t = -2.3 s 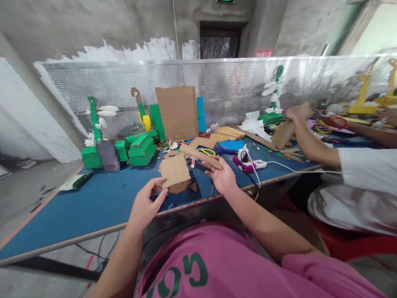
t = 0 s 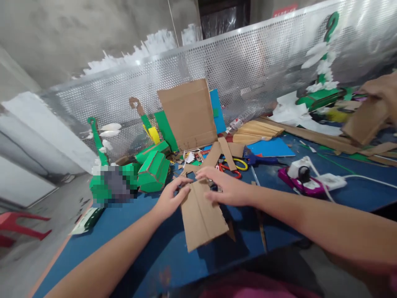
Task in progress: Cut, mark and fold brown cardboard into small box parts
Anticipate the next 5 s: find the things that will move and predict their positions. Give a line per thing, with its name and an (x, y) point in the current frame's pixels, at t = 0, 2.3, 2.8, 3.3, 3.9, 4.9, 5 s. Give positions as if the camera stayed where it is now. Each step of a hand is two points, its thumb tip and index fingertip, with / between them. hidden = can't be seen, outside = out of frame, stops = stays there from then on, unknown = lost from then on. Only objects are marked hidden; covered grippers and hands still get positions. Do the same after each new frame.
flat brown cardboard piece: (202, 214) (180, 190) (184, 193) (189, 196) (191, 198) stops
right hand: (204, 194)/(195, 179) (179, 200)/(179, 193) unknown

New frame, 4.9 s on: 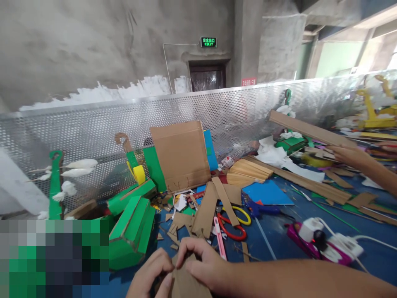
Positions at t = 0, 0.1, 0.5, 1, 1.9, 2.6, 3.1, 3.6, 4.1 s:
flat brown cardboard piece: (188, 283) (188, 284) (189, 281) outside outside outside (184, 287) outside outside
right hand: (190, 270)/(182, 268) (189, 270)/(181, 268) (188, 270)/(181, 265) (181, 268)/(180, 262) (180, 266)/(179, 270) (179, 253)/(181, 260) (182, 232)/(182, 235) (179, 243)/(177, 248) (180, 255)/(180, 248)

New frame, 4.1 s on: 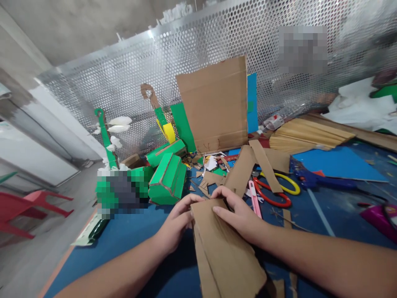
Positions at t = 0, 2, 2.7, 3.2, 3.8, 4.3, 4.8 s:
octagonal brown cardboard box: (202, 263) (188, 213) (190, 205) (190, 203) stops
flat brown cardboard piece: (228, 247) (215, 233) stops
left hand: (200, 210)/(202, 205) (182, 197)/(202, 198) (183, 191)/(200, 197) stops
right hand: (213, 207)/(213, 201) (209, 204)/(201, 189) (211, 202)/(202, 190) (211, 202)/(202, 188) (211, 203)/(202, 194) (210, 204)/(202, 195) (210, 206)/(201, 191)

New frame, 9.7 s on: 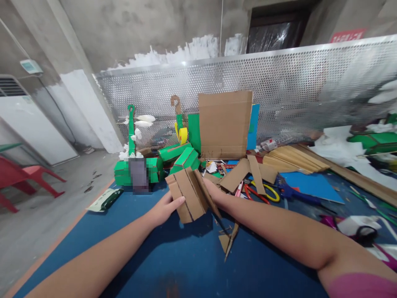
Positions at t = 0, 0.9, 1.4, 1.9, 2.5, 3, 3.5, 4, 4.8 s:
octagonal brown cardboard box: hidden (179, 193) (177, 177) (178, 176) stops
flat brown cardboard piece: (211, 203) (199, 201) (193, 203) stops
right hand: (192, 173)/(187, 182) (193, 182)/(195, 181) (193, 180)/(195, 176) (193, 181)/(197, 176) (194, 182)/(196, 181) stops

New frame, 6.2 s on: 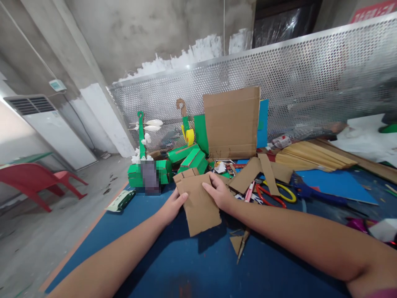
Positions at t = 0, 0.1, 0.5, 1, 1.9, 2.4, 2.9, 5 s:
octagonal brown cardboard box: (186, 175) (186, 175) (181, 188) (174, 183) (188, 188) (185, 185) (179, 183) (179, 177)
flat brown cardboard piece: (199, 204) (199, 204) (201, 205) (202, 200) (223, 212) (218, 205) (215, 206) (195, 215)
left hand: (186, 192)/(190, 181) (186, 192)/(190, 181) (180, 192)/(183, 178) (170, 188)/(168, 176) (195, 209)/(190, 192) (193, 204)/(184, 187) (186, 194)/(176, 181) (184, 187)/(174, 174)
right hand: (202, 183)/(202, 182) (202, 183)/(202, 182) (203, 182)/(202, 183) (203, 178)/(204, 182) (200, 181)/(202, 189) (197, 184)/(198, 188) (196, 188)/(200, 190) (215, 285)/(212, 268)

